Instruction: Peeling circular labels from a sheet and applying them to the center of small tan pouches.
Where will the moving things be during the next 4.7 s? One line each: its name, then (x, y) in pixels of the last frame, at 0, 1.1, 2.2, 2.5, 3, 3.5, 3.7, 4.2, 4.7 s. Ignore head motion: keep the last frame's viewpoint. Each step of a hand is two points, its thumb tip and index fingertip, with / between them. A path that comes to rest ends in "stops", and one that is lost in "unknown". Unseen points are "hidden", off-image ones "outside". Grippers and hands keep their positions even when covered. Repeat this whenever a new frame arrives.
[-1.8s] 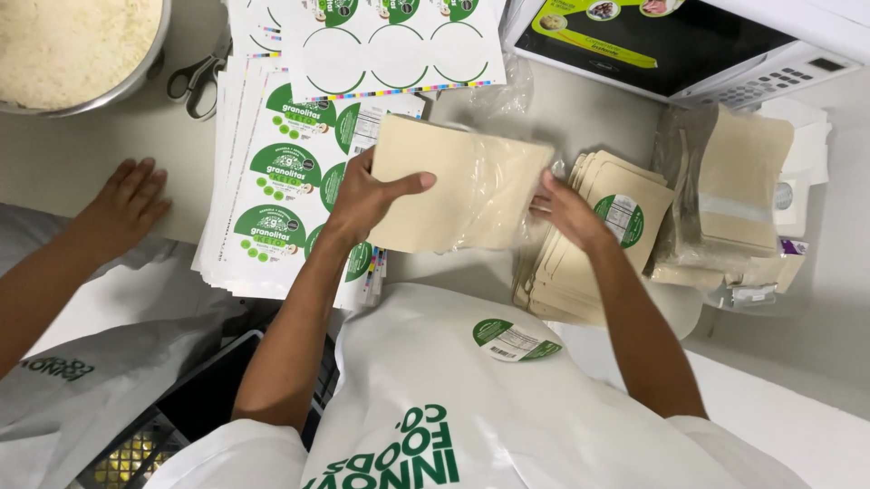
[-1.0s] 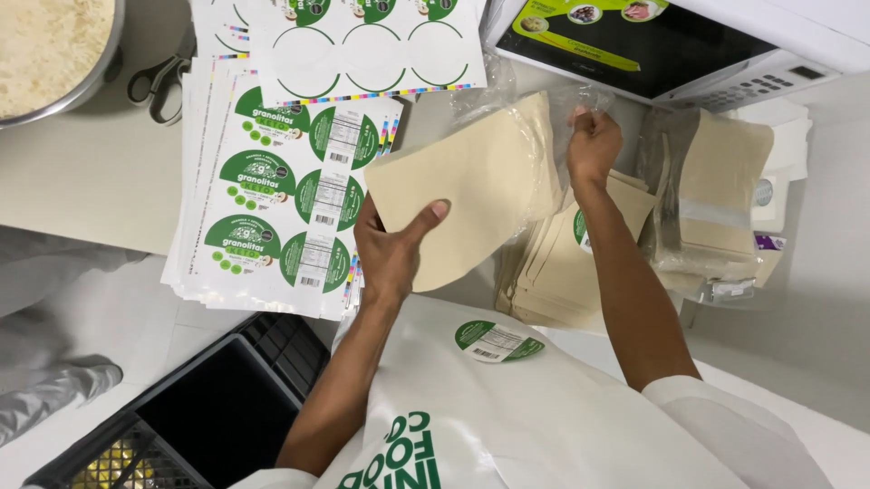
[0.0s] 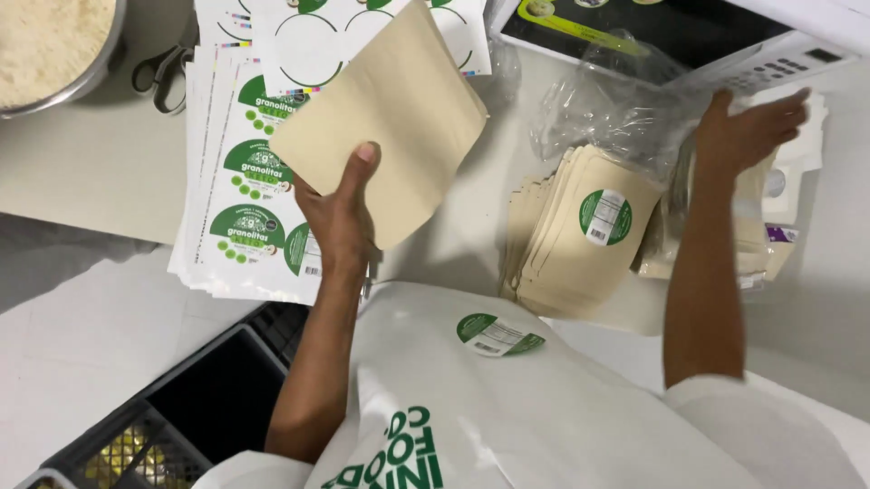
stack of blank tan pouches: (381, 125) (457, 213) (457, 213) (457, 213) (455, 216) (497, 205) (633, 194) (767, 200) (762, 201)
round nutrition label: (500, 336) (490, 336) (452, 205) (458, 207) (584, 222) stops
tan pouch: hidden (454, 218) (454, 218) (457, 222) (586, 237) stops
stack of back-labeled tan pouches: (582, 231) (582, 231) (582, 231) (582, 231) (582, 231) (582, 231) (582, 231) (603, 238) (594, 239)
left hand: (369, 146)/(309, 119) (470, 310)/(476, 304) (437, 167)/(437, 140) (439, 169)/(439, 157) (443, 218)/(400, 213) (462, 197)/(451, 197) (560, 215)/(536, 198) (590, 244)/(540, 248) (585, 225)/(522, 221)
right hand: (731, 90)/(813, 94) (490, 236)/(494, 229) (455, 202)/(465, 175) (467, 248)/(482, 210) (625, 241)/(646, 230) (536, 223)/(537, 207) (674, 213)/(694, 204) (793, 207)/(823, 202) (629, 232)/(642, 252)

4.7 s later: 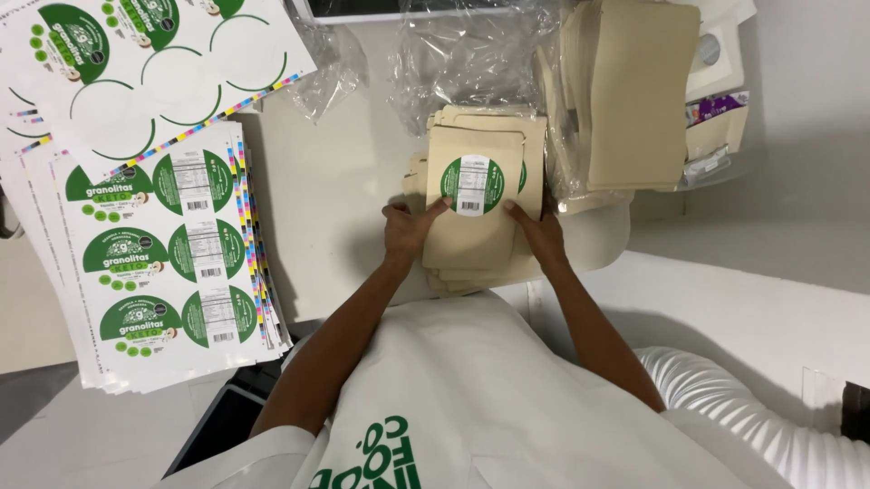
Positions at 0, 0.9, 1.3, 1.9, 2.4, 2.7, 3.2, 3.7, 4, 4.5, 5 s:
round nutrition label: (472, 185) (343, 252) hidden hidden hidden hidden hidden hidden hidden hidden hidden
tan pouch: (472, 200) (344, 266) hidden hidden hidden hidden hidden hidden hidden hidden hidden
stack of back-labeled tan pouches: (478, 201) (337, 224) (359, 238) (375, 234) (382, 229) (390, 255) (374, 213) (369, 221) stops
stack of half-used label sheets: (152, 75) (152, 75) (152, 75) (152, 75) (152, 75) (152, 75) (152, 75) (152, 75) (152, 75) (121, 17) (83, 8)
white label sheet: (156, 71) (156, 71) (156, 71) (156, 71) (156, 71) (156, 71) (156, 71) (156, 71) (129, 47) (117, 21) (82, 7)
round green granolitas label: hidden hidden hidden hidden hidden hidden (66, 44) (66, 44) (66, 44) (29, 21) outside
round green granolitas label: hidden hidden hidden hidden hidden hidden (135, 10) (135, 10) (135, 10) outside outside
left hand: (452, 196)/(404, 207) (291, 286)/(177, 221) (330, 310)/(260, 213) (278, 221)/(291, 188) (381, 245)/(387, 233) (372, 265)/(365, 276) (275, 270)/(255, 226) (189, 168)/(124, 116) (204, 128)/(146, 62) (171, 67)/(170, 50) (154, 55)/(151, 33)
right hand: (493, 189)/(533, 196) (378, 254)/(384, 230) (358, 276)/(336, 214) (404, 274)/(422, 212) (426, 264)/(433, 239) (406, 257)/(420, 245) (366, 225)/(377, 207) (314, 155)/(305, 111) (293, 63)/(307, 77) (277, 50)/(291, 63) outside

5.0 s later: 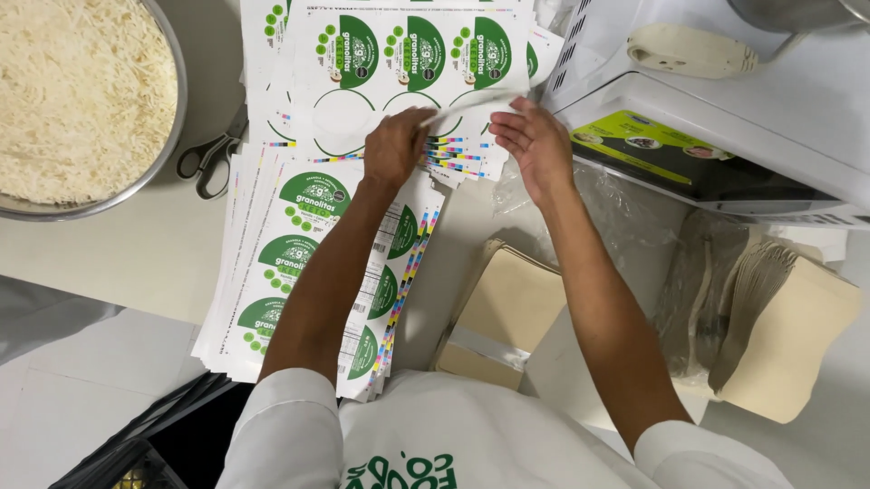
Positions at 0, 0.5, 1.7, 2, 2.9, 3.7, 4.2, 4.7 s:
stack of back-labeled tan pouches: (503, 318) (503, 318) (503, 318) (503, 318) (503, 318) (503, 318) (510, 328) (505, 353)
stack of half-used label sheets: (411, 87) (408, 84) (392, 146) (322, 320) (326, 325) (300, 358) (301, 414) (301, 414)
white label sheet: (408, 84) (408, 79) (376, 151) (326, 307) (332, 284) (319, 299) (321, 316) (321, 316)
round green granolitas label: (348, 52) (347, 49) (409, 218) (408, 334) (418, 317) (399, 368) (392, 359) (392, 359)
round green granolitas label: (415, 53) (415, 49) (335, 125) (308, 343) (341, 331) (320, 361) (325, 370) (325, 370)
round green granolitas label: (481, 52) (483, 45) (236, 41) (202, 372) (261, 368) (234, 374) (249, 394) (249, 394)
tan pouch: (504, 319) (504, 319) (504, 319) (504, 319) (504, 319) (504, 319) (513, 330) (508, 353)
left hand: (426, 131)/(433, 114) (425, 112)/(428, 105) (345, 175)/(191, 126) (166, 313)/outside (226, 330)/(208, 323) (212, 330)/(177, 316) (329, 332)/(278, 291) (402, 394)/(410, 385)
right hand: (525, 106)/(514, 104) (498, 150)/(510, 148) (489, 179)/(483, 147) (440, 294)/(361, 292) (454, 270)/(482, 222) (416, 322)/(433, 301) (543, 335)/(569, 334) (521, 346)/(538, 329)

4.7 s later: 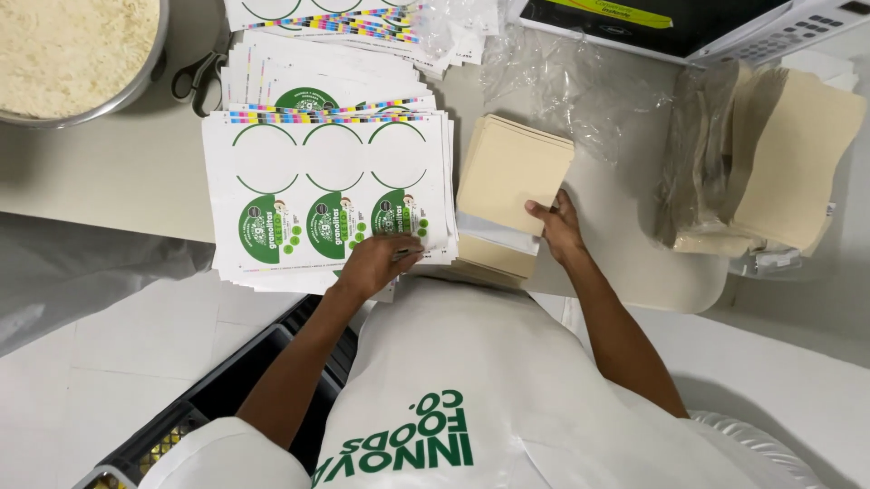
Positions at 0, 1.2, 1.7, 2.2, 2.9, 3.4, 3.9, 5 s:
white label sheet: (330, 194) (334, 192) (334, 192) (334, 193) (429, 162) (439, 173) (443, 151) (398, 59)
round green granolitas label: (400, 219) (400, 219) (402, 203) (399, 206) (567, 384) (584, 354) stops
round green granolitas label: (336, 225) (336, 225) (336, 225) (336, 225) (434, 191) (432, 198) (461, 327) (448, 329)
round green granolitas label: (269, 228) (269, 228) (269, 228) (269, 228) (374, 210) (377, 229) (395, 202) (240, 167)
tan pouch: (511, 198) (512, 214) stops
left hand: (416, 256)/(423, 249) (426, 247)/(428, 245) (428, 238)/(420, 219) (403, 226)/(403, 219) (542, 419)/(559, 409) (447, 206)/(447, 202) (452, 365)/(469, 342) (219, 186)/(225, 178)
right hand: (524, 202)/(540, 191) (537, 206)/(544, 211) (431, 228)/(426, 220) (431, 232)/(465, 189) (479, 211)/(477, 217) (470, 214)/(464, 209) (458, 211)/(455, 208) (381, 115)/(386, 121)

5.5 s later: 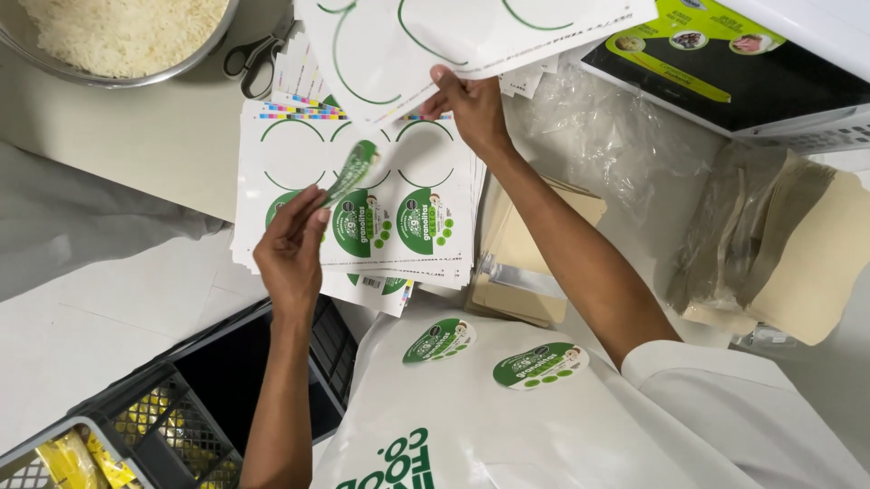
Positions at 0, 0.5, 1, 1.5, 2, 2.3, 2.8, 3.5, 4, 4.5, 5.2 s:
white label sheet: (455, 34) (378, 53) stops
round green granolitas label: (540, 365) (540, 365) (540, 365) (540, 365) (540, 365) (540, 365) (540, 365) (540, 365) (540, 365) (540, 365) (585, 281)
round green granolitas label: (439, 341) (439, 341) (439, 341) (439, 341) (439, 341) (439, 341) (541, 293) (559, 236) (559, 234) (619, 262) (649, 274)
round green granolitas label: (351, 173) (459, 209) (562, 253) (559, 237) (563, 241) (606, 262) (632, 274) (632, 274) (632, 274) hidden hidden
tan pouch: (536, 251) (536, 251) (536, 251) (536, 251) (551, 253) (602, 274) (632, 283) (632, 283) (632, 283) hidden hidden
tan pouch: hidden hidden hidden hidden hidden (586, 247) (586, 247) (586, 247) (579, 249) (623, 275) (643, 285)
left hand: (326, 214)/(314, 189) (438, 239)/(446, 198) (547, 229)/(530, 237) (541, 217)/(528, 216) (550, 208)/(552, 201) (524, 301)/(502, 302) (556, 265)/(561, 259) (550, 220)/(540, 218) (539, 190)/(557, 176) (614, 327)/(585, 334) (586, 252)/(581, 231)
right hand: (432, 70)/(424, 85) (475, 188)/(477, 195) (586, 242)/(584, 249) (584, 223)/(595, 233) (564, 280)/(590, 254) (628, 293)/(639, 282) (559, 285)/(561, 279) (579, 241)/(580, 247) (527, 273)/(528, 245) (637, 293)/(645, 288) (594, 268)/(596, 268)

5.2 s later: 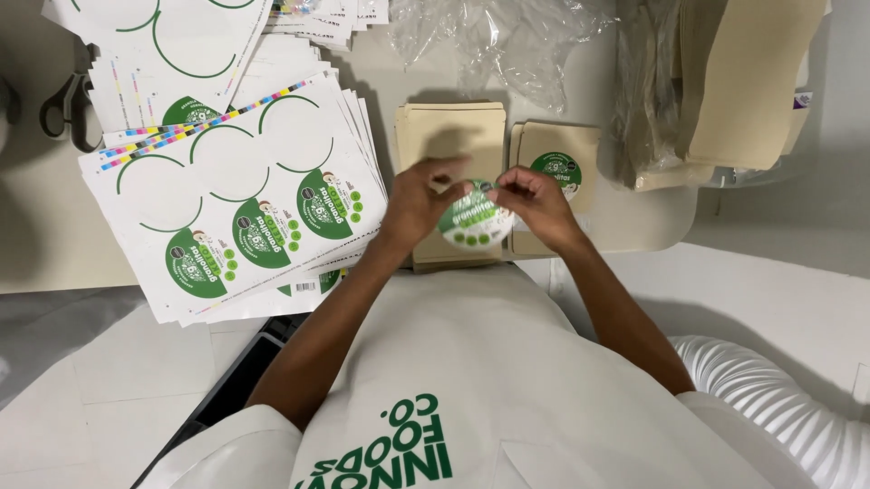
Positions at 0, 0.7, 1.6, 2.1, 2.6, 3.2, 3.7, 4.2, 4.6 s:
round green granolitas label: (476, 215) (456, 170) (538, 166) (547, 191) stops
tan pouch: (455, 182) (455, 182) (542, 180) (548, 200) stops
white label sheet: (238, 196) (238, 196) (238, 196) (281, 206) (286, 213) (278, 214) (357, 183) (372, 174) (379, 151)
round green granolitas label: (329, 202) (329, 202) (329, 202) (353, 209) (349, 218) (347, 211) (508, 382) (512, 353) (512, 353)
round green granolitas label: (266, 231) (266, 231) (266, 231) (293, 241) (303, 248) (292, 245) (369, 217) (367, 214) (397, 330)
left hand: (472, 182)/(463, 161) (432, 163)/(421, 165) (400, 214)/(371, 159) (405, 241)/(405, 230) (381, 241)/(371, 221) (333, 225)/(340, 221) (466, 446)/(505, 397) (350, 222)/(359, 221) (385, 361)/(397, 359)
right hand: (488, 195)/(493, 193) (477, 157)/(489, 162) (571, 187)/(577, 178) (427, 193)/(419, 210) (379, 227)/(372, 215) (369, 225)/(376, 218) (413, 222)/(413, 202) (415, 220)/(407, 211) (408, 211)/(406, 196)

